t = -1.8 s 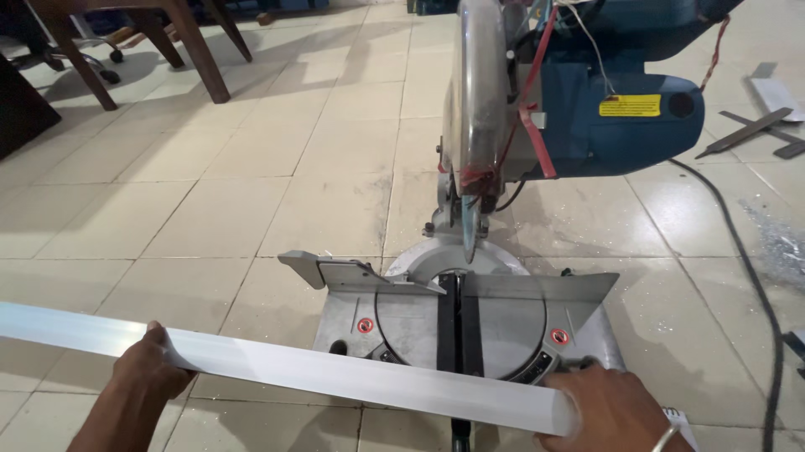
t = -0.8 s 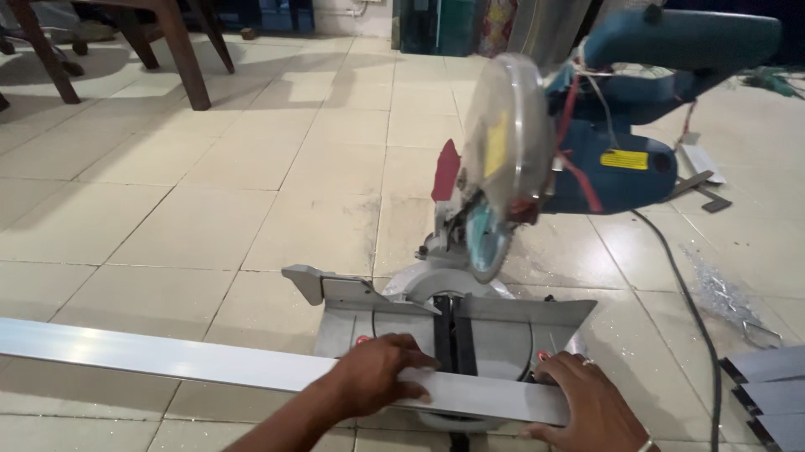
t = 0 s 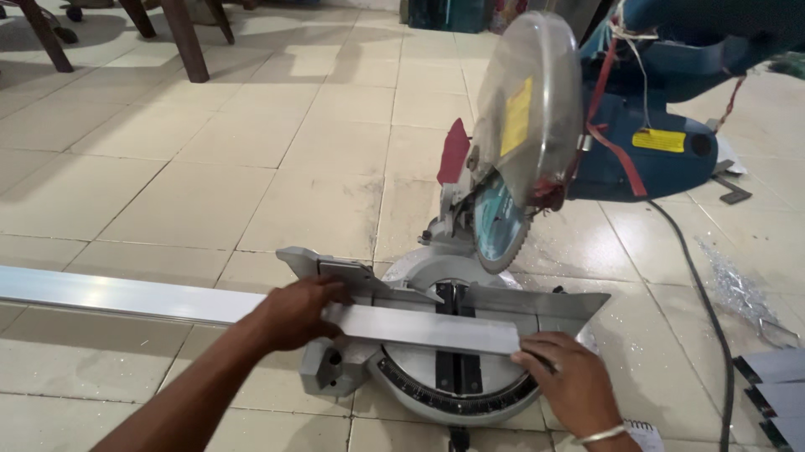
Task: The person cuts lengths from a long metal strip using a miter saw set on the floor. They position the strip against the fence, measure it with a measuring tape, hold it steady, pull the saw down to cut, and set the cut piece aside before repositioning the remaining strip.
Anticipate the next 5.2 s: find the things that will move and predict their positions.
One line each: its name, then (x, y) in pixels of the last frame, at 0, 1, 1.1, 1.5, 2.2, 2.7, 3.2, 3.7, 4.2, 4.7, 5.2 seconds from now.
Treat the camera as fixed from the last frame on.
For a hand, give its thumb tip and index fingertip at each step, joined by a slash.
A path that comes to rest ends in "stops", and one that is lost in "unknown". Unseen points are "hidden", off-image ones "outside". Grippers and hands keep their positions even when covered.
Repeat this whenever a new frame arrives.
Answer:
long silver aluminium strip: (233, 309) (191, 290) (191, 291) (199, 292) (194, 289) (189, 288) (204, 290) (204, 288) (204, 285) (188, 313) (223, 321)
left hand: (339, 339)/(344, 305) (289, 320)/(285, 285) (289, 318)/(283, 285) (300, 320)/(294, 287) (305, 314)/(277, 267) (317, 305)/(265, 206) (358, 326)/(359, 263) (357, 330)/(361, 268) (349, 323)/(361, 263) (375, 351)/(386, 259) (444, 331)/(423, 312)
right hand: (514, 360)/(520, 342) (455, 334)/(464, 328) (452, 335)/(463, 325) (451, 342)/(476, 304) (447, 336)/(496, 273) (451, 337)/(488, 283) (448, 335)/(487, 283) (448, 336)/(485, 283) (431, 344)/(447, 294) (436, 374)/(449, 335) (448, 379)/(463, 338)

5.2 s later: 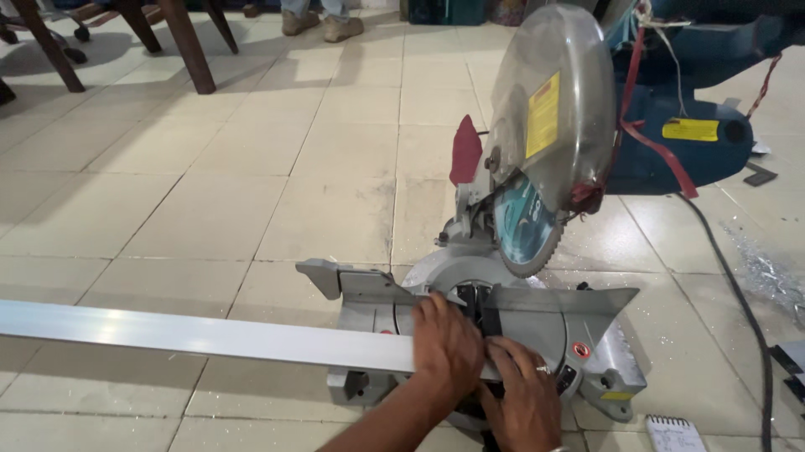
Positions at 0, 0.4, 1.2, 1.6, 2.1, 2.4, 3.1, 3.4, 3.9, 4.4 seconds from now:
long silver aluminium strip: (245, 339) (255, 334) (268, 306) (264, 305) (252, 304) (277, 306) (247, 306) (252, 307) (252, 306) (259, 306)
left hand: (468, 335)/(445, 317) (441, 365)/(454, 325) (420, 319)/(438, 308) (419, 320)/(436, 311) (419, 315)/(434, 307) (415, 331)/(426, 300) (384, 337)/(401, 283) (386, 331)/(406, 312) (390, 333)/(408, 311) (395, 333)/(411, 311)
right hand: (476, 384)/(489, 342) (466, 374)/(482, 336) (482, 332)/(499, 317) (483, 332)/(531, 288) (473, 339)/(510, 279) (469, 334)/(508, 277) (470, 340)/(508, 279) (469, 341)/(507, 281) (483, 334)/(497, 312) (479, 337)/(487, 315)

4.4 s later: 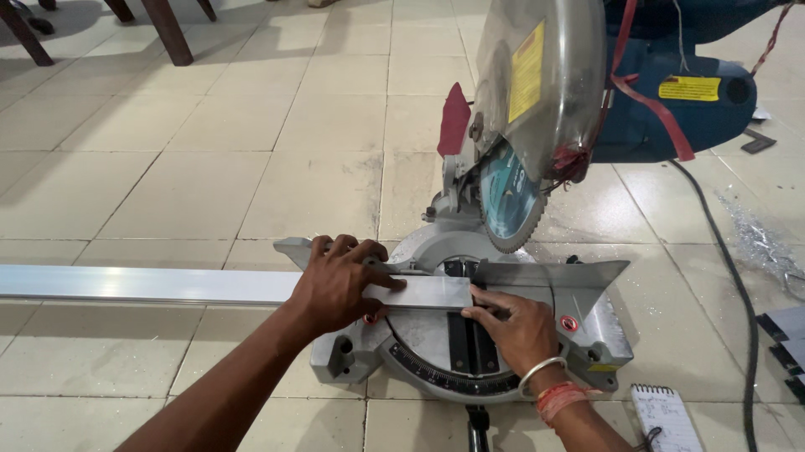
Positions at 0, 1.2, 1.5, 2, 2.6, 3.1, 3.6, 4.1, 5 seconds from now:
long silver aluminium strip: (237, 286) (238, 287) (235, 285) (232, 288) (229, 287) (239, 287) (210, 284) (184, 284) (177, 283)
blue miter saw head with blade guard: (604, 75) (604, 75) (604, 75) (604, 75) (604, 75) (592, 76) (594, 215) (623, 221) (635, 192)
left hand: (380, 311)/(396, 288) (382, 308)/(399, 285) (381, 307)/(400, 287) (382, 308)/(399, 286) (382, 309)/(398, 286) (384, 310)/(401, 286) (385, 305)/(400, 285) (381, 302)/(398, 286) (382, 295)/(400, 286)
right hand: (465, 312)/(474, 291) (462, 315)/(479, 285) (454, 313)/(466, 269) (456, 308)/(467, 272) (471, 308)/(479, 274) outside (730, 225)/(721, 214) (719, 261)/(719, 246) (715, 269)/(724, 239)

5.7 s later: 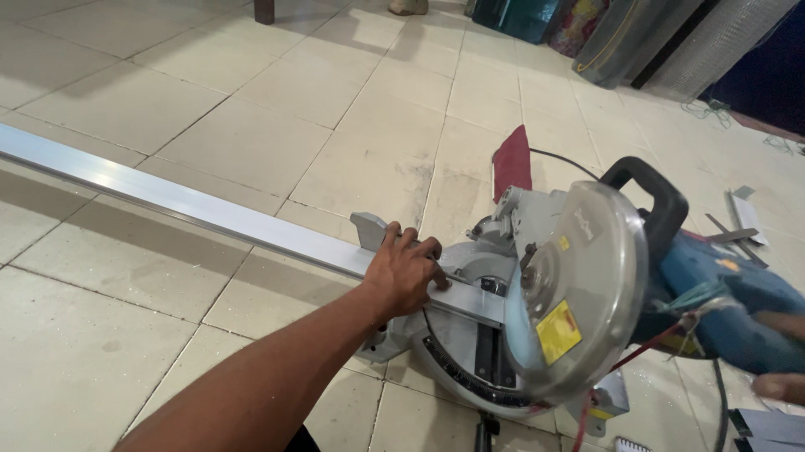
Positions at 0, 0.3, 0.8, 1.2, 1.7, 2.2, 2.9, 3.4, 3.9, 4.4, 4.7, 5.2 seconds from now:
long silver aluminium strip: (252, 227) (251, 227) (257, 228) (280, 237) (324, 255) (342, 264) (292, 260) (304, 273) (455, 315) (437, 304) (441, 311) (442, 310)
blue miter saw head with blade guard: (648, 299) (627, 310) (621, 309) (674, 232) (721, 176) (718, 190) stops
left hand: (421, 295)/(442, 290) (420, 295)/(442, 291) (421, 296)/(441, 290) (423, 305)/(442, 291) (422, 308)/(439, 291) (416, 315)/(434, 294) (421, 335)/(446, 315) (406, 333)/(431, 297) (410, 319)/(429, 286) (370, 299)/(384, 265) (390, 311)/(401, 282) (360, 303)/(374, 264)
right hand: (708, 383)/(723, 350) (704, 406)/(715, 361) (699, 411)/(719, 351) (787, 189)/(798, 164) outside (602, 386)/(595, 360) (488, 328)/(476, 344) (581, 373)/(563, 384) (680, 402)/(655, 403) (730, 418)/(720, 413) outside outside

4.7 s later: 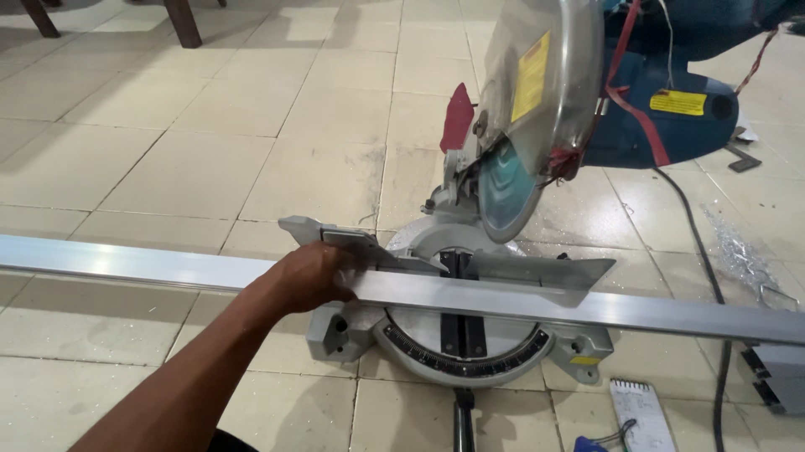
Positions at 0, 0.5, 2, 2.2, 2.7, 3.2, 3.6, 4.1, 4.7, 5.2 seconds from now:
long silver aluminium strip: (402, 289) (405, 288) (421, 286) (420, 288) (428, 288) (429, 288) (443, 289) (498, 300) (510, 304) (452, 303)
black and silver pen: hidden hidden (519, 311) (518, 310) (516, 312) (511, 313) (484, 321) (595, 387) (605, 362) (620, 434)
left hand: (348, 301)/(356, 270) (319, 301)/(326, 258) (399, 309)/(402, 270) (397, 309)/(401, 271) (397, 307)/(400, 269) (399, 309)/(402, 272) (397, 309)/(405, 267) (291, 307)/(298, 267) (456, 318)/(461, 276) (305, 309)/(309, 280)
right hand: (529, 430)/(526, 427) (491, 441)/(491, 436) (503, 307)/(506, 294) (503, 308)/(506, 295) (503, 309)/(504, 297) (498, 310)/(496, 302) (472, 323)/(464, 313) (575, 380)/(558, 355) (589, 361)/(579, 329) (600, 443)/(591, 423)

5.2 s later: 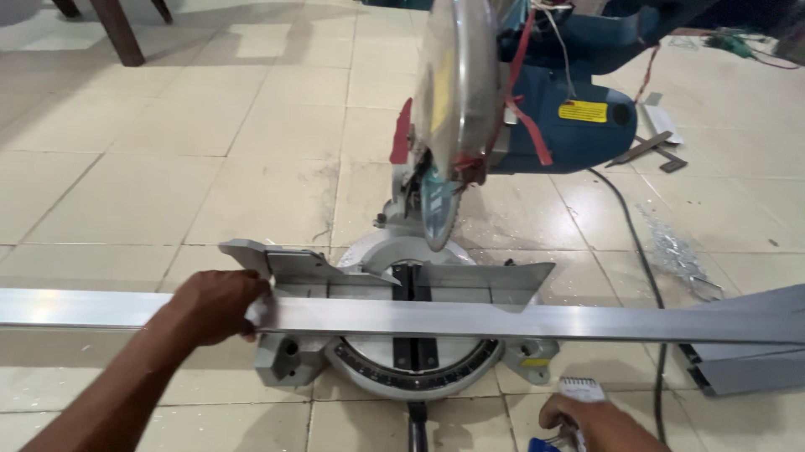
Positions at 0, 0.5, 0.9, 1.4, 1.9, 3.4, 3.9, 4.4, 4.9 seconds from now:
long silver aluminium strip: (402, 318) (426, 306) stops
black and silver pen: (572, 433) (569, 413) (462, 381) (474, 401) hidden hidden hidden hidden hidden
blue and yellow tape measure: (543, 446) (491, 418) (429, 387) (430, 404) (316, 318) (258, 333) (274, 339) (297, 340) (408, 349)
left hand: (254, 336)/(258, 305) (404, 330)/(415, 291) (448, 440)/(448, 349) (438, 436)/(436, 373) (343, 316)/(342, 312) (263, 333)/(242, 346) (283, 337)/(262, 348) (310, 338)/(288, 351) (416, 350)/(400, 350)
right hand: (555, 444)/(547, 425) (524, 451)/(519, 437) (436, 383)/(439, 358) (431, 395)/(445, 389) (763, 338)/(753, 336) (788, 335)/(764, 345) (763, 324)/(717, 328) (706, 305)/(673, 317) (598, 304)/(586, 318)

